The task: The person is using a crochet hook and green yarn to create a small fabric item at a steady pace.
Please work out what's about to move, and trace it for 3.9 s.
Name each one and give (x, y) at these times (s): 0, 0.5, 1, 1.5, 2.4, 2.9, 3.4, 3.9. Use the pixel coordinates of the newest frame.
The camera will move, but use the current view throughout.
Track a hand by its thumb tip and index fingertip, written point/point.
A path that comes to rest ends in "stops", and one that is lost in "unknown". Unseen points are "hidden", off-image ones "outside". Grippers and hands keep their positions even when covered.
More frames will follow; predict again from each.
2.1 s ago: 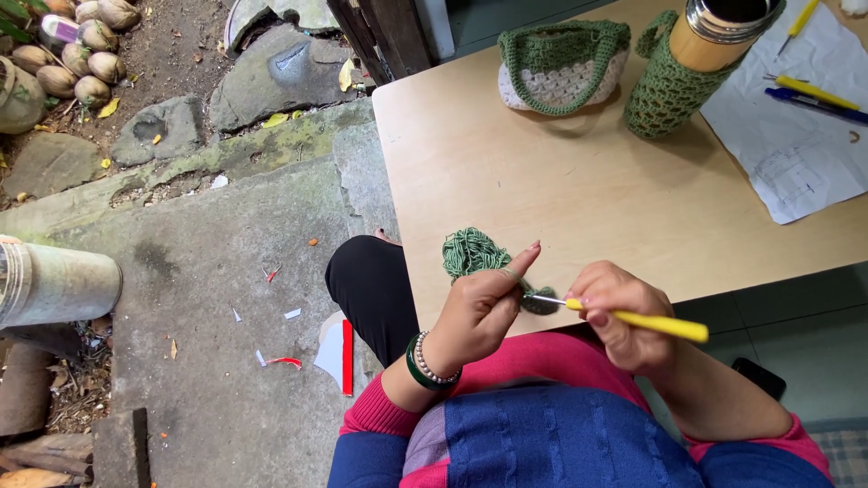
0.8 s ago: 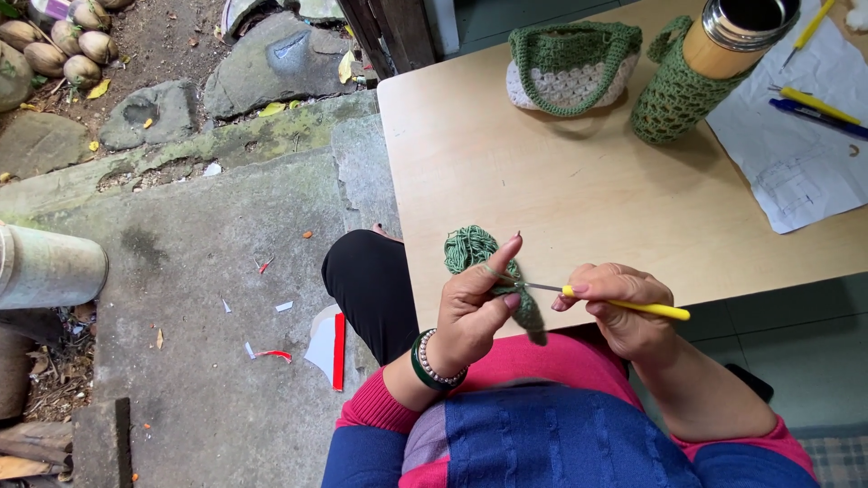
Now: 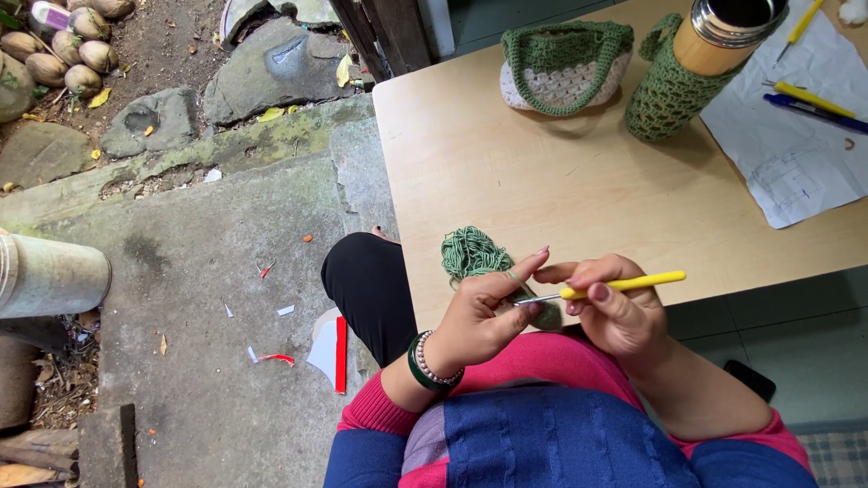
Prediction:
yellow-handled crochet hook: (601, 289) (590, 263) (612, 273) (569, 324) (604, 293) (568, 269) (583, 283) (603, 304)
small green crochet piece: (544, 313) (535, 309) (521, 306) (529, 292) (549, 268) (529, 250) (527, 282) (516, 319)
left hand: (536, 306)/(543, 254) (522, 294)/(529, 255) (509, 290)/(522, 255) (521, 286)/(521, 239) (516, 281)/(523, 238) (527, 267)/(496, 224) (516, 287)/(478, 225) (508, 305)/(508, 236)
right hand: (594, 287)/(571, 291) (587, 254)/(578, 261) (590, 270)/(580, 267) (538, 304)/(533, 290) (585, 292)/(571, 286) (564, 261)/(550, 254) (576, 289)/(561, 277) (581, 311)/(569, 301)

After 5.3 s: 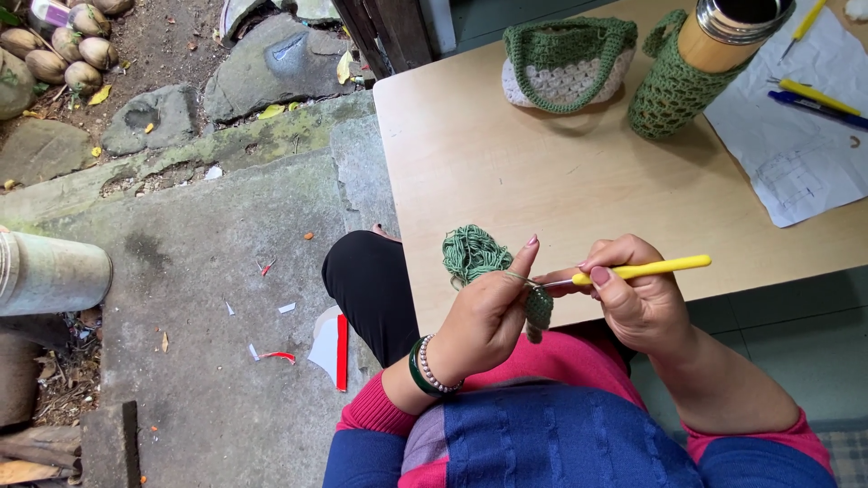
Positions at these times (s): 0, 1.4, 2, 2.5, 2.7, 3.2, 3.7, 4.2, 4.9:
yellow-handled crochet hook: (621, 272) (600, 279) (562, 269) (584, 278) (593, 293) (603, 307) (588, 277) (591, 264) (613, 279)
small green crochet piece: (537, 308) (548, 273) (521, 239) (520, 290) (512, 311) (495, 328) (536, 300) (518, 304) (527, 298)
left hand: (519, 294)/(536, 243) (533, 289)/(537, 241) (520, 260)/(499, 225) (510, 284)/(491, 215) (504, 295)/(505, 232) (494, 307)/(520, 252) (534, 305)/(526, 242) (514, 293)/(517, 249) (516, 294)/(539, 260)
right hand: (591, 269)/(583, 274) (587, 275)/(575, 269) (559, 260)/(545, 254) (575, 286)/(564, 274) (573, 302)/(564, 292) (584, 315)/(571, 311) (575, 271)/(567, 274) (581, 256)/(576, 261) (586, 270)/(578, 276)

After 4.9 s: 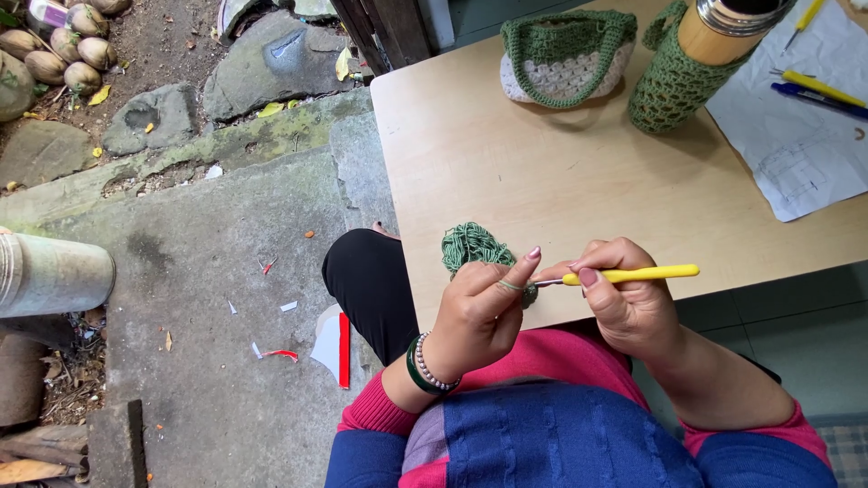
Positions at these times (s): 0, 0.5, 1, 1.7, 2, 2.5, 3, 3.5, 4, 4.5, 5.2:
yellow-handled crochet hook: (614, 277) (548, 312) (583, 327) (570, 269) (555, 263) (592, 287) (606, 311) (583, 289) (592, 257) (613, 280) (605, 309)
small green crochet piece: (528, 296) (525, 297) (507, 293) (522, 293) (513, 248) (524, 296) (502, 316) (534, 323) (528, 306) (522, 297) (521, 292)
left hand: (516, 292)/(539, 258) (522, 288)/(507, 226) (512, 290)/(517, 225) (525, 279)/(501, 217) (517, 259)/(478, 230) (517, 289)/(497, 227) (510, 309)/(516, 248) (548, 317)/(548, 245) (520, 298)/(523, 248) (510, 298)/(526, 245) (510, 295)/(531, 242)
right hand: (587, 267)/(579, 273) (528, 297)/(524, 290) (557, 328)/(549, 324) (566, 263)/(553, 257) (556, 257)/(542, 251) (577, 297)/(568, 283) (585, 321)/(574, 314) (570, 290)/(556, 290) (588, 249)/(585, 252) (590, 279)/(581, 278) (573, 300)/(567, 290)

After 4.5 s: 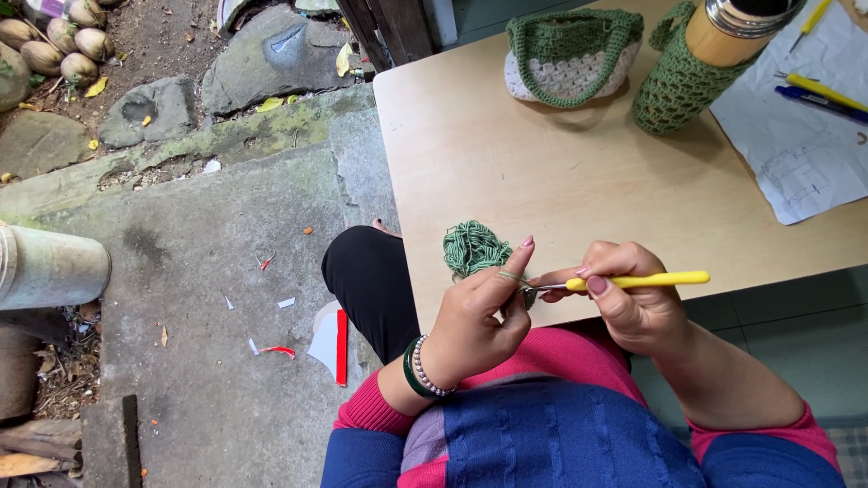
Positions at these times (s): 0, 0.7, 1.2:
yellow-handled crochet hook: (618, 282) (610, 310) (617, 297)
right hand: (596, 281)/(586, 279) (578, 301)/(572, 291) (591, 290)/(583, 285)

